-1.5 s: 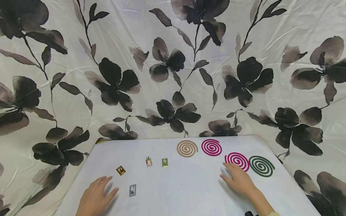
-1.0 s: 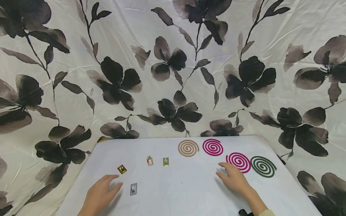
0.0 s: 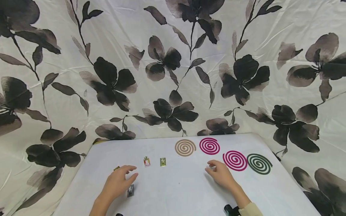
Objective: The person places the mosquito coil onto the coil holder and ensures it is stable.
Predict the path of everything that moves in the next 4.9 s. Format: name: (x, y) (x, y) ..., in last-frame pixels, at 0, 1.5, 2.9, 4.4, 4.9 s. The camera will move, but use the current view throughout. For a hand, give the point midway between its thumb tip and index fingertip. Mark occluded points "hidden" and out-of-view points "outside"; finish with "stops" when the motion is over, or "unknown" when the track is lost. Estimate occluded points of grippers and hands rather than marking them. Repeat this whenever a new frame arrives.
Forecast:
left hand: (133, 170) (158, 157) (169, 148) (171, 143) (173, 143)
right hand: (201, 165) (190, 156) (185, 152) (184, 152) (187, 147)

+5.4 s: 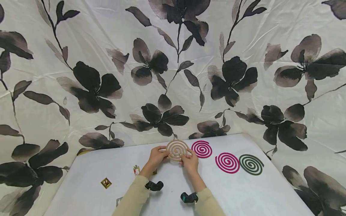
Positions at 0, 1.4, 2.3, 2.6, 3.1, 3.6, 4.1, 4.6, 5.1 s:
tan spiral mosquito coil: (177, 150) (167, 151) (160, 155) (158, 157) (155, 160) (153, 161) (154, 163) (152, 165) (152, 165)
left hand: (163, 149) (155, 150) (148, 156) (147, 158) (144, 161) (142, 163) (144, 164) stops
right hand: (179, 151) (169, 151) (162, 154) (160, 156) (157, 159) (155, 160) (153, 161) (151, 163) (151, 163)

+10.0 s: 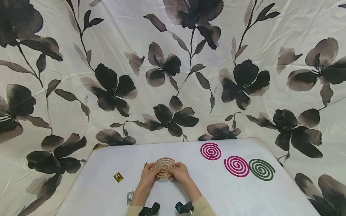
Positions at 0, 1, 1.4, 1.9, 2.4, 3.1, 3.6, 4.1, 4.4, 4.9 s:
left hand: (154, 164) (151, 167) (152, 170) (156, 178) (167, 181) (179, 183) (187, 182) (192, 182) (195, 181) (198, 179)
right hand: (165, 166) (170, 169) (177, 170) (187, 171) (201, 170) (216, 170) (223, 170) (225, 171) stops

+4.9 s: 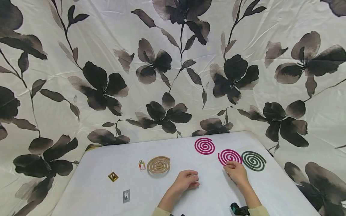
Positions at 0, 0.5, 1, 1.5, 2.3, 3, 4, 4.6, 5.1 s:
pink spiral mosquito coil: (230, 158) (229, 158) (227, 160) (224, 161) (217, 165) (211, 167) (212, 168) (211, 165) (209, 164)
left hand: (193, 174) (194, 174) (196, 173) (197, 172) (198, 172) (197, 170) (195, 164) (194, 164) (191, 161)
right hand: (219, 165) (220, 166) (218, 168) (215, 169) (208, 173) (204, 174) (214, 163) (215, 160) (211, 157)

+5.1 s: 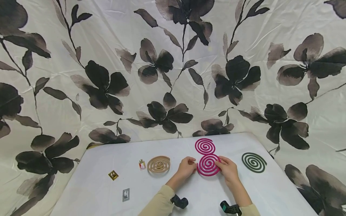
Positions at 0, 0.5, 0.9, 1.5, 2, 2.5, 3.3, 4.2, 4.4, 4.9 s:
pink spiral mosquito coil: (209, 165) (204, 168) (201, 170) (196, 172) (192, 172) (188, 174) (175, 175) (159, 174) (155, 173) (150, 169)
left hand: (191, 162) (190, 159) (190, 161) (185, 164) (181, 165) (177, 167) (165, 168) (148, 168) (146, 168) (140, 165)
right hand: (211, 158) (206, 159) (202, 160) (197, 162) (193, 163) (187, 166) (175, 166) (158, 164) (154, 164) (148, 161)

